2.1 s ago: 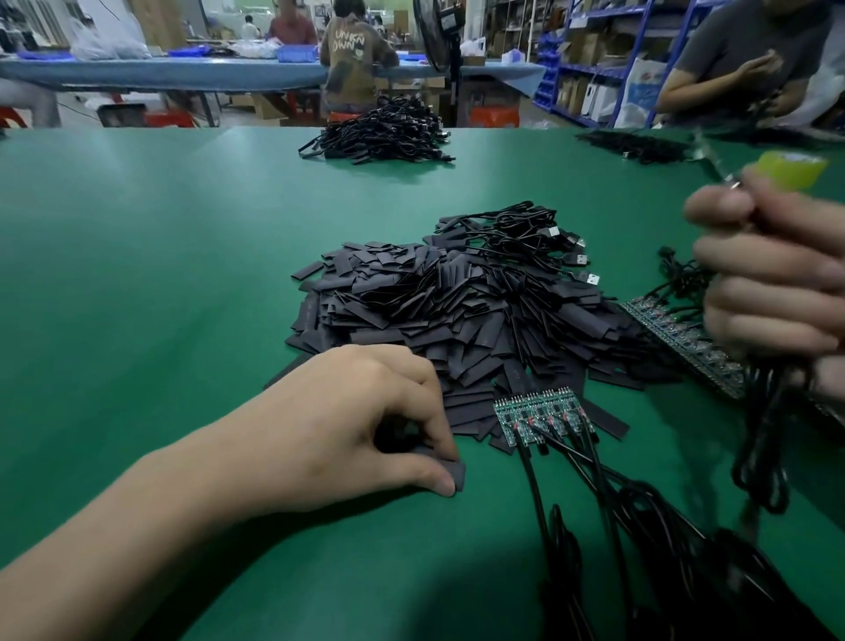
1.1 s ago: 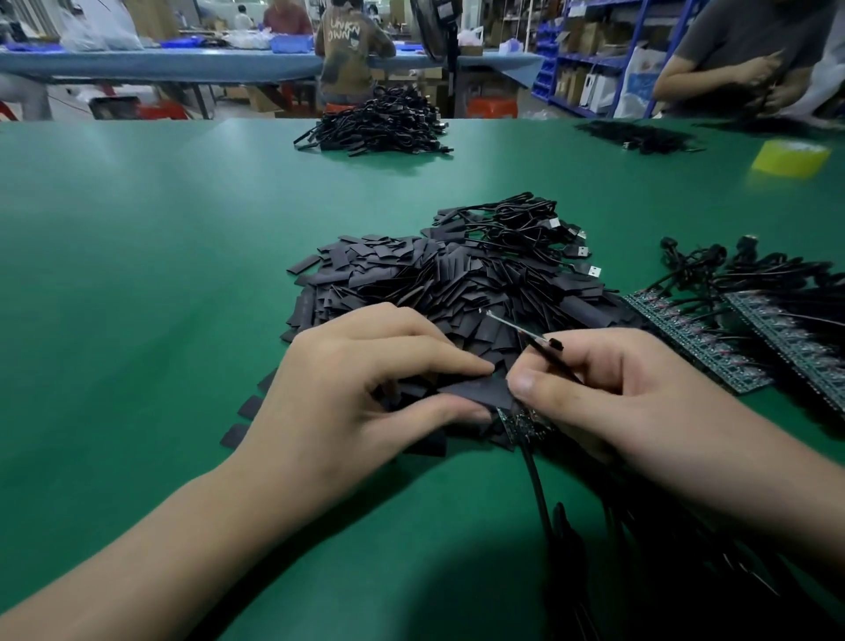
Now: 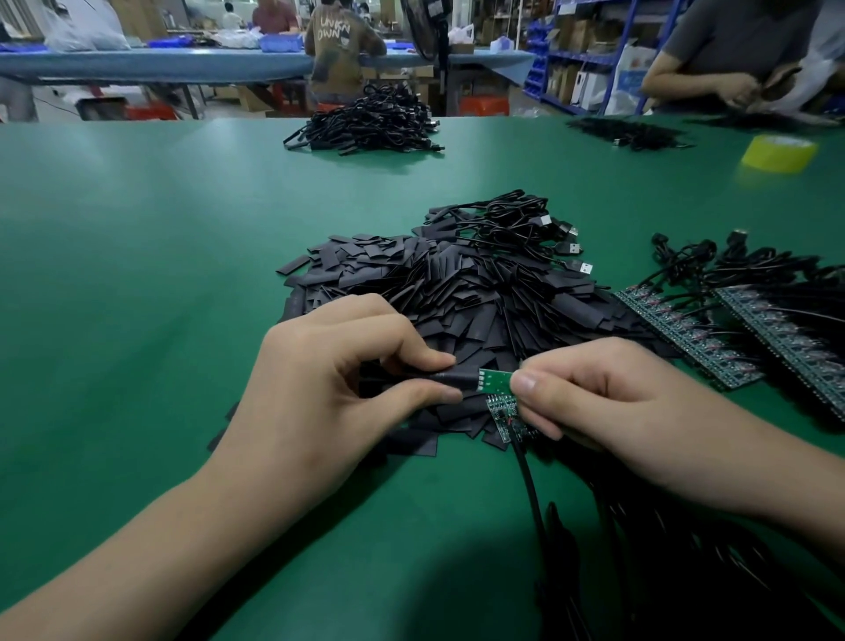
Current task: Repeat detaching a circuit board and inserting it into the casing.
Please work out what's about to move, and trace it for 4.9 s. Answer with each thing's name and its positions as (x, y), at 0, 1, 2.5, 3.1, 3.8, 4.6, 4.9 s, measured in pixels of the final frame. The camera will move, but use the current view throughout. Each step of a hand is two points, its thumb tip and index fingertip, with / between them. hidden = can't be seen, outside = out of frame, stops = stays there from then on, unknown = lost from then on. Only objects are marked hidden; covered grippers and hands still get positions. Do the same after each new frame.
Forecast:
black USB cable with small circuit board: (502, 382) (503, 381) (501, 376) (498, 364) (489, 347) (472, 344) (431, 314)
flat black sleeve casing: (452, 381) (457, 382) (471, 378) (466, 364) (472, 333) (460, 324) (417, 297)
left hand: (470, 392)/(439, 374) (492, 411)/(483, 374) (482, 388)/(481, 357) (479, 372)/(476, 344) (480, 354)/(455, 298) (475, 361)/(452, 291) (446, 328)/(413, 268)
right hand: (511, 378)/(555, 435) (503, 382)/(492, 384) (510, 380)/(505, 426) (517, 372)/(508, 412) (509, 367)/(513, 387) (500, 393)/(491, 383) (514, 406)/(518, 408)

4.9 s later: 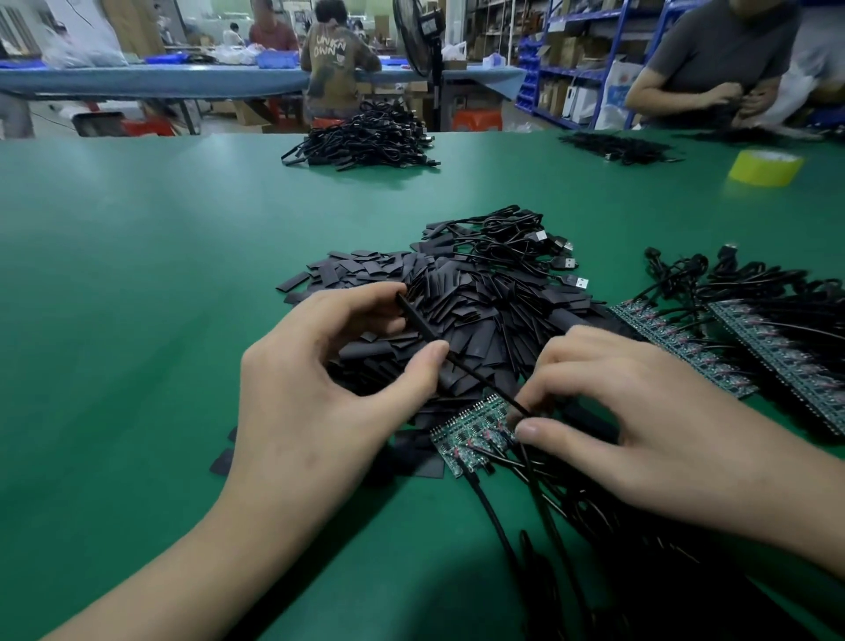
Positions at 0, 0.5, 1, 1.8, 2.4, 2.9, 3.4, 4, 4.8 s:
black USB cable with small circuit board: (433, 337) (485, 188) (437, 226) stops
flat black sleeve casing: (419, 320) (470, 194) (424, 224) stops
green circuit board panel with cables: (475, 432) (482, 433) (473, 428) (514, 391) (518, 404) (522, 445) stops
black USB cable with small circuit board: (448, 447) hidden hidden (478, 394) (488, 407) (467, 355) (620, 210) (507, 350) (520, 350)
flat black sleeve casing: hidden hidden hidden hidden hidden hidden hidden (470, 406) (457, 363)
left hand: (447, 349)/(414, 290) (483, 400)/(464, 386) (529, 476)/(473, 402) (499, 416)/(487, 415) (506, 417)/(499, 422) (512, 380)/(471, 377) (475, 437)/(466, 410) (466, 398)/(470, 398) (457, 372)/(456, 348)
right hand: (515, 426)/(518, 426) (551, 189)/(547, 198) (467, 197)/(458, 198) (502, 407)/(490, 408) (511, 420)/(499, 413) (497, 410)/(484, 378) (632, 216)/(623, 259) (497, 383)/(515, 398) (550, 346)/(572, 405)

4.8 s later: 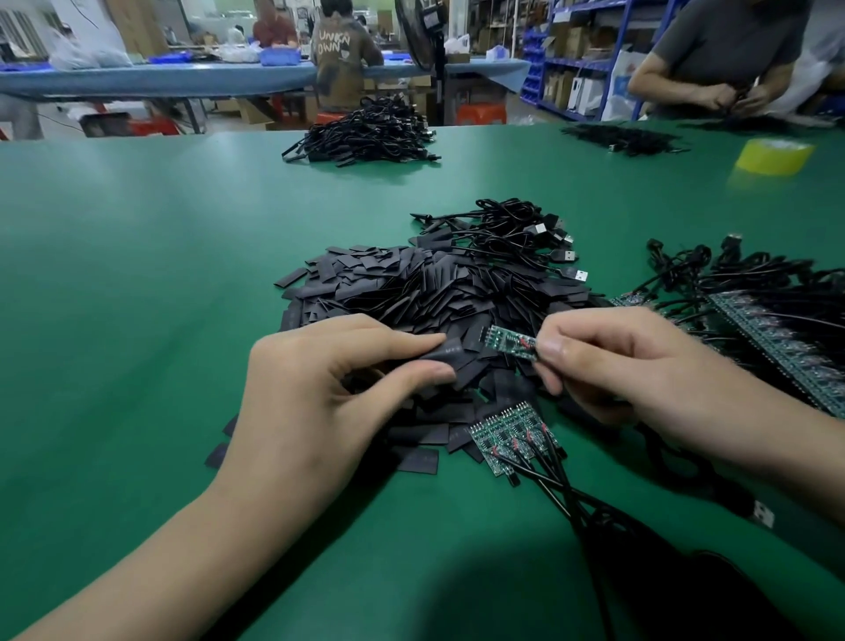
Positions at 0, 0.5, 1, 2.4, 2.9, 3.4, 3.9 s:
black USB cable with small circuit board: (511, 342) (503, 374) (501, 386) (510, 411) (511, 397) (503, 414) (488, 366)
flat black sleeve casing: (446, 355) (454, 370) (454, 385) (475, 410) (472, 398) (473, 413) (455, 351)
left hand: (446, 365)/(446, 340) (457, 380)/(452, 362) (467, 402)/(463, 373) (498, 419)/(499, 397) (492, 406)/(500, 379) (498, 422)/(499, 395) (469, 370)/(454, 310)
right hand: (540, 338)/(563, 397) (529, 365)/(565, 421) (517, 381)/(562, 436) (510, 398)/(533, 460) (523, 395)/(554, 451) (514, 404)/(541, 465) (511, 382)/(512, 414)

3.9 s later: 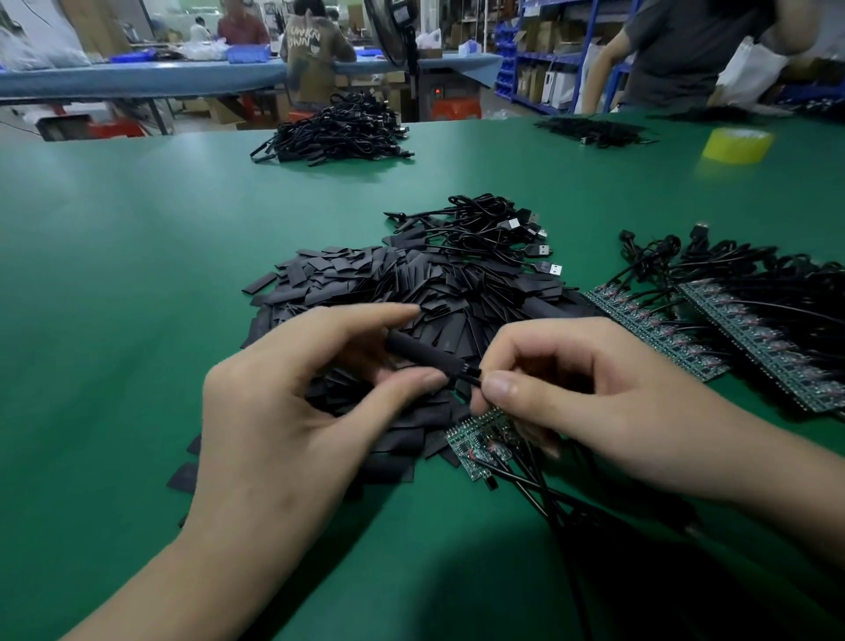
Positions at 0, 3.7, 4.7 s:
black USB cable with small circuit board: (459, 369) (460, 387) (457, 371)
flat black sleeve casing: (425, 354) (450, 366) (441, 369)
left hand: (439, 374)/(423, 312) (457, 422)/(444, 324) (423, 361)/(407, 374)
right hand: (484, 384)/(487, 416) (470, 421)/(455, 371) (474, 394)/(480, 425)

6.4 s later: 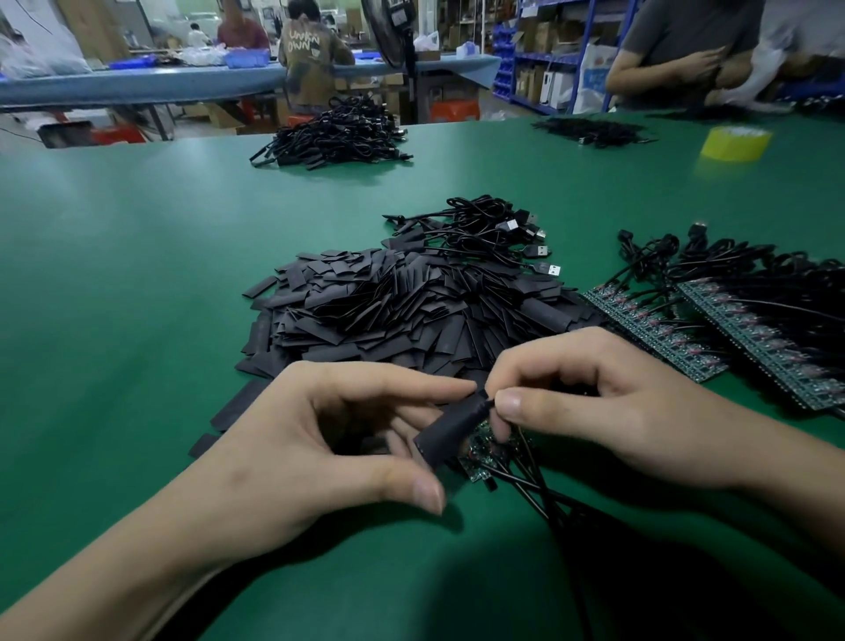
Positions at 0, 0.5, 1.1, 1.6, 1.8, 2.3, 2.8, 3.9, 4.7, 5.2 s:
green circuit board panel with cables: (486, 452) (486, 452) (486, 452) (487, 437) (482, 441) (475, 396) (469, 415) (446, 412) (482, 386) (480, 412)
black USB cable with small circuit board: (466, 418) (471, 442) (441, 171) (411, 219) stops
flat black sleeve casing: (452, 428) (461, 459) (433, 178) (408, 217) stops
black USB cable with small circuit board: hidden hidden (456, 445) (459, 445) (464, 448) (445, 408) (442, 424) (358, 327) (311, 292) (406, 238)
left hand: (458, 513)/(475, 392) (453, 531)/(486, 406) (435, 411)/(429, 399) (472, 451)/(441, 434) (483, 446)/(454, 431) (458, 413)/(447, 429) (443, 425)/(445, 446) (362, 321)/(363, 340) (307, 285)/(319, 297) unknown
right hand: (489, 400)/(498, 443) (492, 422)/(499, 458) (449, 164)/(452, 173) (429, 323)/(426, 326) (476, 434)/(466, 411) (456, 412)/(464, 398) (472, 425)/(458, 413) (515, 451)/(472, 430) (559, 428)/(486, 389) (540, 378)/(488, 332)

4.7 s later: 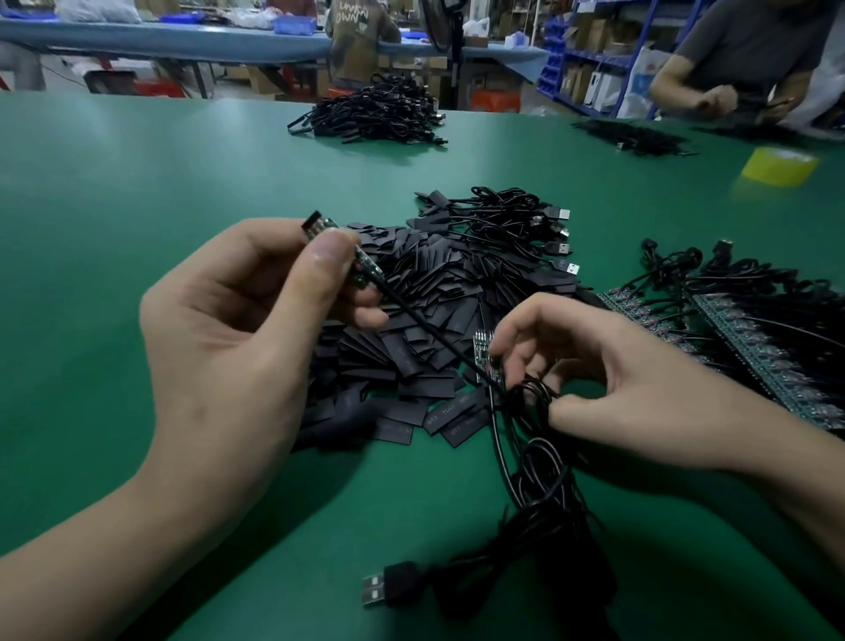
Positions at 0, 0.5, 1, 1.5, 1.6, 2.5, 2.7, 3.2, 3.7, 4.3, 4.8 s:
green circuit board panel with cables: (488, 358) (484, 377) stops
black USB cable with small circuit board: (342, 248) (438, 205) (589, 136) (462, 363) (455, 373) (464, 332) (493, 317) (477, 353) (479, 364) (481, 373) (474, 383)
flat black sleeve casing: hidden hidden hidden (360, 414) (363, 413) (443, 373) (432, 352) (431, 352) (436, 367) (439, 377) (447, 384)
right hand: (556, 411)/(491, 364) (544, 359)/(501, 312) (615, 190)/(564, 207) (490, 343)/(495, 366) (488, 357)/(488, 380) (469, 349)/(463, 378) (517, 305)/(480, 354) (499, 345)/(491, 392) (488, 341)/(499, 402) (495, 349)/(500, 409) (481, 375)/(472, 400)

